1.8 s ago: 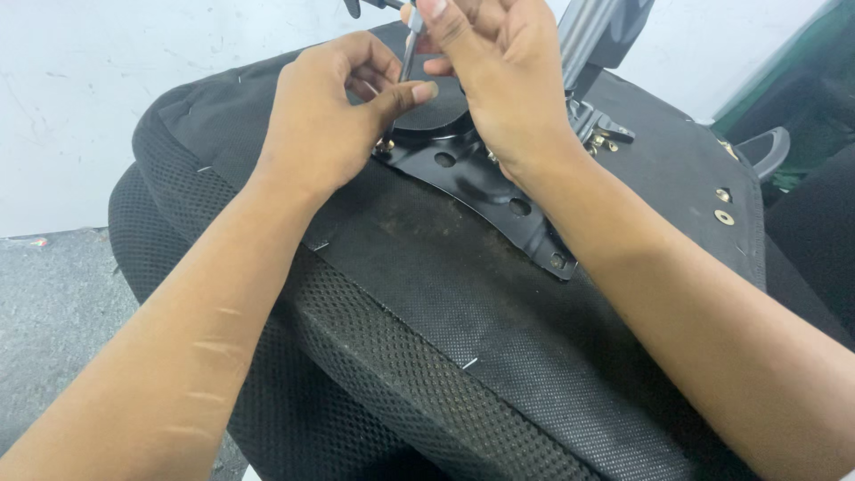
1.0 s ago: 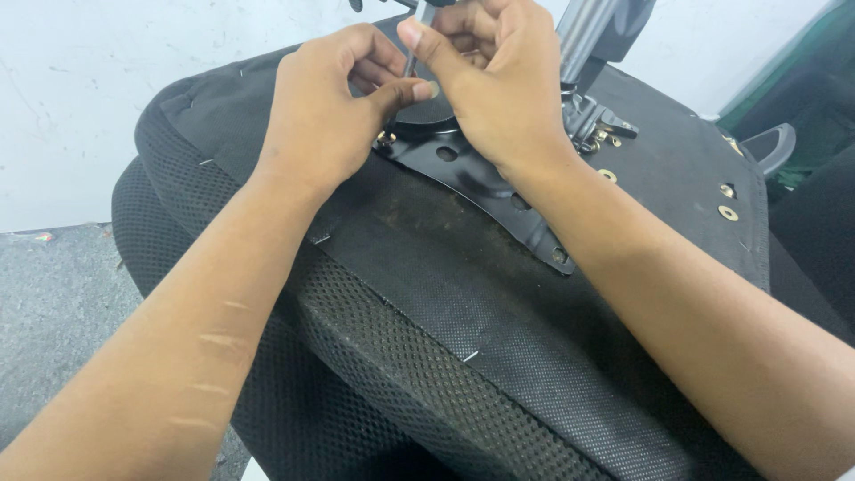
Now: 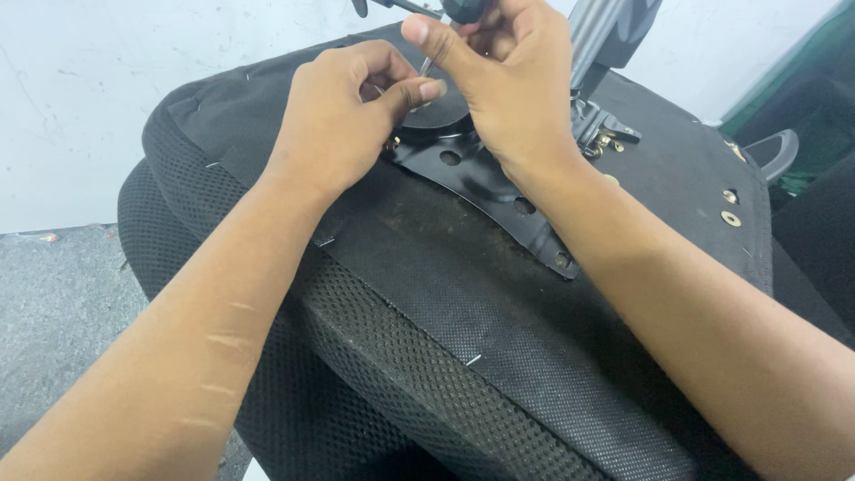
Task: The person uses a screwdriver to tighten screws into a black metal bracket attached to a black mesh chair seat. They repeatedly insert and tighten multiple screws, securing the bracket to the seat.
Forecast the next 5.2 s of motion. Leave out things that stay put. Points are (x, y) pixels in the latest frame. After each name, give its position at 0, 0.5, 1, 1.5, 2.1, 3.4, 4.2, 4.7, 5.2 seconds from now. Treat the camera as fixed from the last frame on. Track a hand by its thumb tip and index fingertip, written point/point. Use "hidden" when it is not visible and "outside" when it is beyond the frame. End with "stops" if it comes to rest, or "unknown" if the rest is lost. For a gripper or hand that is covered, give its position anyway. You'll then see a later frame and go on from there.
black-handled screwdriver: (445, 23) (429, 28) (432, 24) (432, 16) (410, 43) (422, 27) (420, 59) (440, 32) (427, 58)
left hand: (433, 92)/(407, 99) (434, 95)/(407, 108) (427, 90)/(405, 107) (434, 95)/(402, 93) (435, 106)/(387, 97) (418, 86)/(397, 90) (432, 93)/(411, 83) (429, 97)/(412, 89) (436, 104)/(400, 97)
right hand: (418, 29)/(440, 24) (426, 15)/outside (414, 14)/(418, 15) (411, 23)/(432, 42) (416, 25)/(407, 19) (407, 43)/(422, 27) (421, 27)/(416, 46) (416, 33)/(418, 31) (423, 23)/(428, 30)

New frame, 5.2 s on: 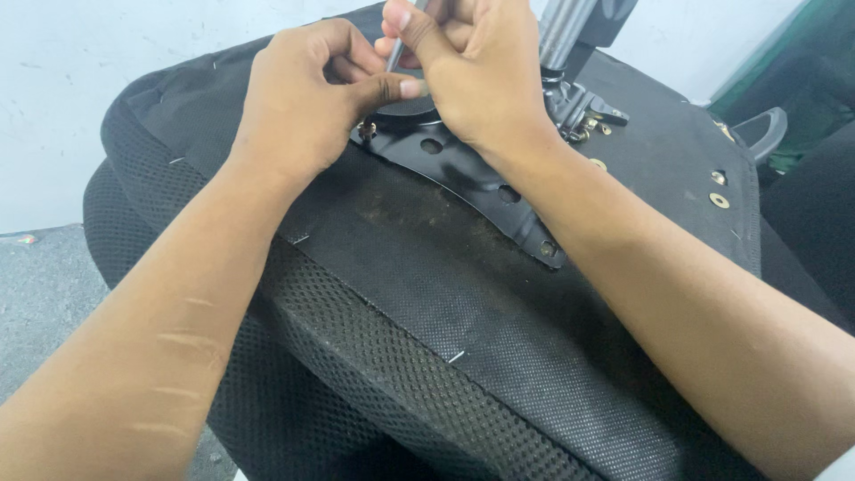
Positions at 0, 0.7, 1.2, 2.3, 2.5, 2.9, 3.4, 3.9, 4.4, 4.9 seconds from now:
black-handled screwdriver: (401, 40) (401, 39) (387, 43) (433, 44) (429, 47) (422, 49) (412, 46) (396, 49) (396, 39) (397, 32)
left hand: (412, 90)/(375, 83) (402, 75)/(380, 92) (404, 76)/(359, 90) (406, 153)/(372, 97) (402, 146)/(369, 98) (393, 143)/(371, 99) (395, 146)/(369, 98) (393, 95)/(385, 83) (381, 91)/(379, 81) (395, 76)/(380, 71)
right hand: (394, 2)/(400, 10) outside/(398, 15) (389, 13)/(399, 31) outside outside outside (419, 2)/(416, 7) (391, 8)/(395, 15) (382, 18)/(411, 20) (376, 20)/(394, 13)

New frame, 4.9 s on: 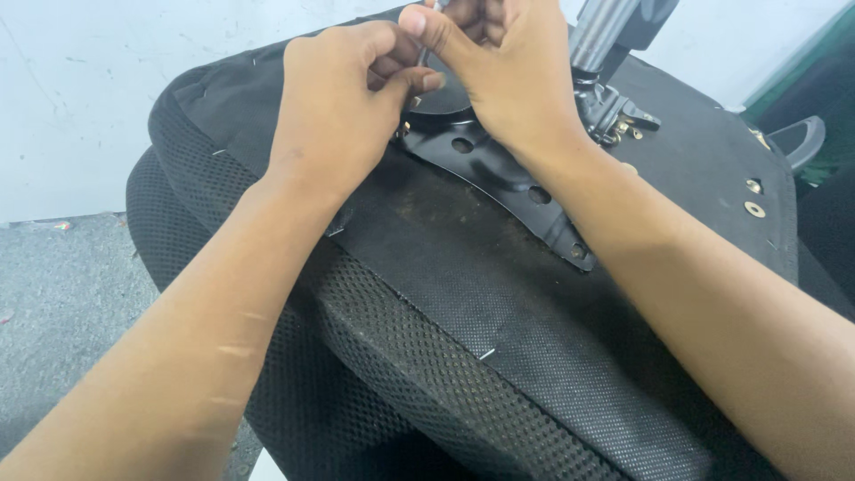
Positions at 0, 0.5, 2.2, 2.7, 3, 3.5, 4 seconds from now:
black-handled screwdriver: (430, 29) (417, 28) (415, 57) (421, 59) (416, 59) (417, 46) (412, 47)
left hand: (427, 73)/(412, 68) (393, 68)/(406, 82) (434, 89)/(416, 63) (429, 87)/(409, 68) (423, 81)/(402, 75) (434, 94)/(410, 80) (424, 81)/(399, 88)
right hand: (411, 17)/(428, 10) (411, 27)/(408, 13) (421, 27)/(419, 29) (444, 48)/(443, 54) (441, 30)/(431, 31) (412, 20)/(414, 23) (424, 24)/(407, 30)

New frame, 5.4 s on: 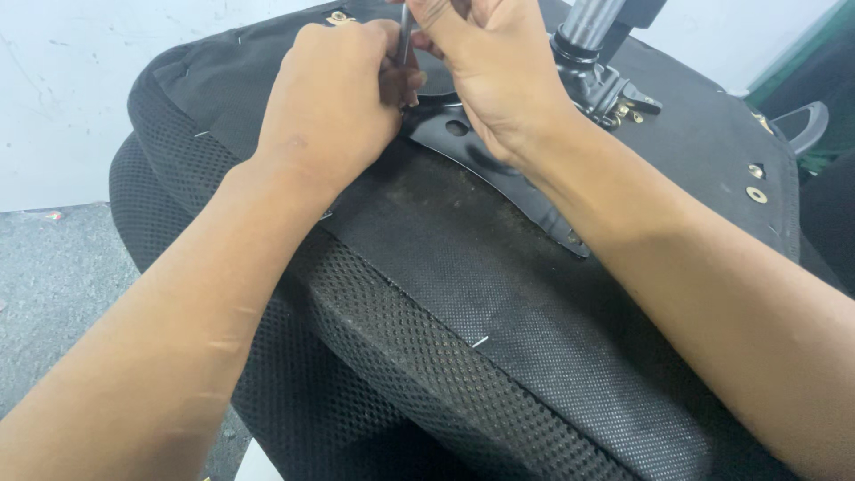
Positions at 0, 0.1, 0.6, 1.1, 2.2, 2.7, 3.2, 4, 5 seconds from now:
left hand: (409, 70)/(397, 74) (391, 78)/(399, 81) (410, 63)/(397, 55) (391, 87)/(402, 64) (395, 102)/(388, 71) (410, 89)/(387, 72) (389, 80)/(390, 73) (417, 78)/(398, 70) (419, 75)/(403, 80)
right hand: outside/(413, 13) (422, 9)/(409, 12) (407, 9)/(413, 11) outside/(403, 4) (423, 1)/(390, 6) (391, 11)/(382, 23) (404, 14)/(405, 19) outside/(426, 20) (411, 8)/(407, 9)

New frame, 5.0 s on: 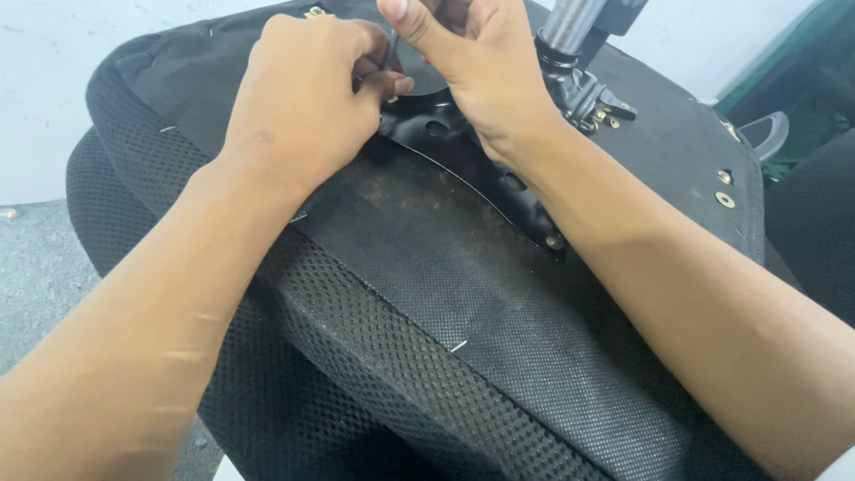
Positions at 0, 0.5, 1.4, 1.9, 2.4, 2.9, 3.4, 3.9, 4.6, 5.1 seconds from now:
black-handled screwdriver: (394, 33) outside outside outside outside outside outside outside outside outside
left hand: (399, 73)/(383, 78) (375, 69)/(393, 72) (380, 65)/(394, 62) (401, 65)/(391, 53) (391, 80)/(384, 71) (413, 88)/(384, 82) (394, 79)/(401, 78) (371, 86)/(385, 93) (383, 81)/(391, 81) (389, 82)/(382, 82)
right hand: (391, 6)/(387, 7) (397, 22)/(380, 14) (404, 9)/outside (404, 19)/outside (394, 28)/outside (391, 42)/(388, 25) (396, 44)/(392, 32) (407, 24)/(392, 18) (390, 29)/(398, 27) (393, 31)/(386, 27)

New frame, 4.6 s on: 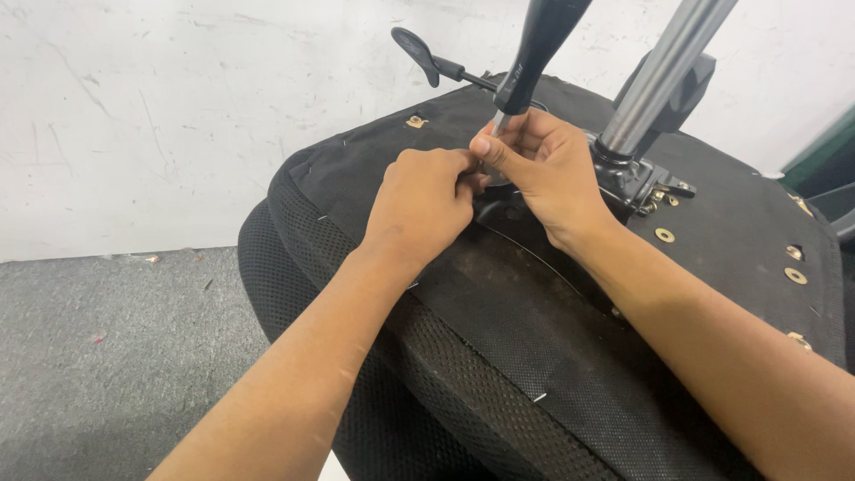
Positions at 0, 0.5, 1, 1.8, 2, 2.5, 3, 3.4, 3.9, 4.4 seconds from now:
black-handled screwdriver: (514, 95) (512, 93) (513, 92) (500, 96) (497, 93) (503, 91) stops
left hand: (471, 178)/(477, 175) (477, 179)/(469, 177) (474, 174)/(468, 175) (473, 172)/(465, 168) (470, 172)/(468, 170) (463, 172)/(471, 177) (492, 175)/(465, 179) (484, 168)/(470, 172) (483, 168)/(470, 174) (471, 177)/(468, 180)
right hand: (479, 143)/(484, 139) (482, 146)/(475, 140) (479, 144)/(479, 145) (479, 145)/(480, 144) (480, 143)/(476, 139) (480, 141)/(473, 136) (483, 147)/(477, 144) (475, 137)/(471, 131) (480, 123)/(481, 111) (475, 119)/(490, 118)

